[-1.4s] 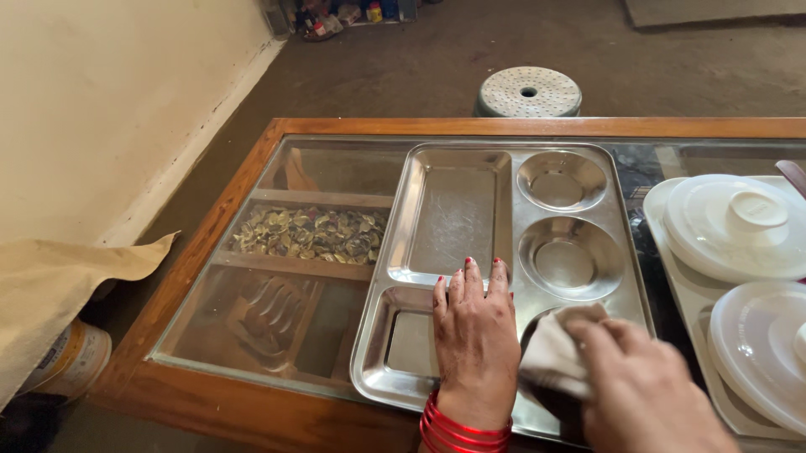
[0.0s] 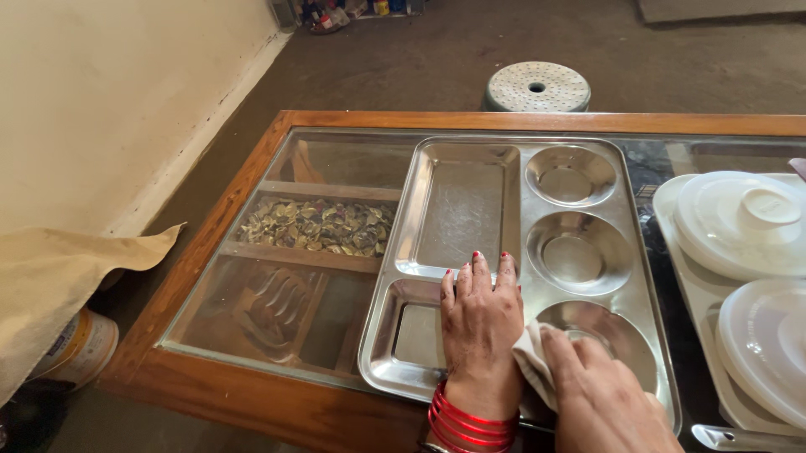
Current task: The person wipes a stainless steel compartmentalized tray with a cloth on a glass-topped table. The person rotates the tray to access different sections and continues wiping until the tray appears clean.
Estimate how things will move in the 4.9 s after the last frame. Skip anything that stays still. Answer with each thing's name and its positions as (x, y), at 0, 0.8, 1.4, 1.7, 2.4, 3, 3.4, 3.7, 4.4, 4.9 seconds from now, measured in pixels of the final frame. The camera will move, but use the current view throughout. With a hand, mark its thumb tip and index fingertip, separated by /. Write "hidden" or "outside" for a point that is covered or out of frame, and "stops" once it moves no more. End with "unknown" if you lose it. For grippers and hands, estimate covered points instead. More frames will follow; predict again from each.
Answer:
white cloth: (538, 360) (508, 313) (498, 289) (469, 342) (597, 369) outside outside outside outside outside
left hand: (513, 280)/(501, 251) (452, 276)/(441, 236) (433, 269)/(411, 249) (433, 267)/(405, 251) (526, 292)/(502, 231) (538, 322)/(517, 256) (555, 328)/(537, 261) (683, 347)/(652, 260) outside outside
right hand: (572, 387)/(550, 327) (509, 362)/(518, 286) (507, 325)/(492, 273) (489, 392)/(467, 347) (631, 411)/(598, 350) outside/(571, 416) outside/(599, 417) outside/(787, 370) outside outside

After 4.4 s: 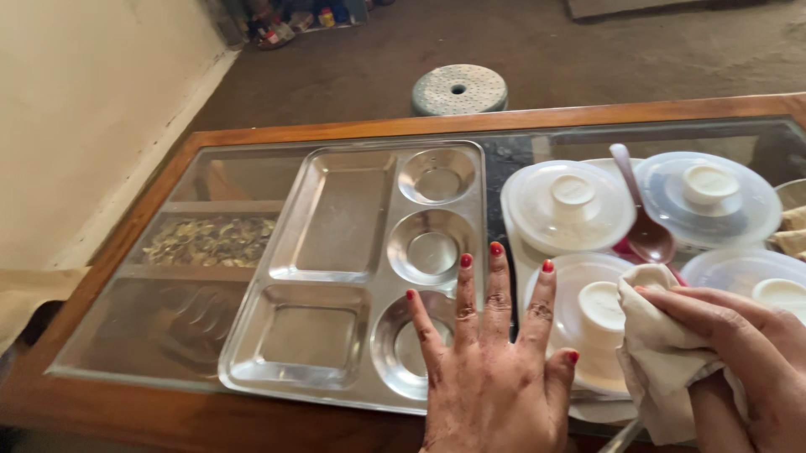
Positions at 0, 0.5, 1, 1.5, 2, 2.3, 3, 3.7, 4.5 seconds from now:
white cloth: (664, 352) outside outside outside outside hidden hidden hidden hidden
left hand: (572, 351)/(545, 266) (740, 398)/(708, 292) outside outside outside/(799, 299) (680, 389)/(658, 283) (490, 345)/(457, 264) (534, 374)/(481, 273) (575, 393)/(523, 285)
right hand: (718, 370)/(662, 296) outside outside outside (798, 317)/outside (723, 297)/(747, 268) (610, 293)/(612, 256) (625, 289)/(627, 257) (630, 310)/(634, 276)

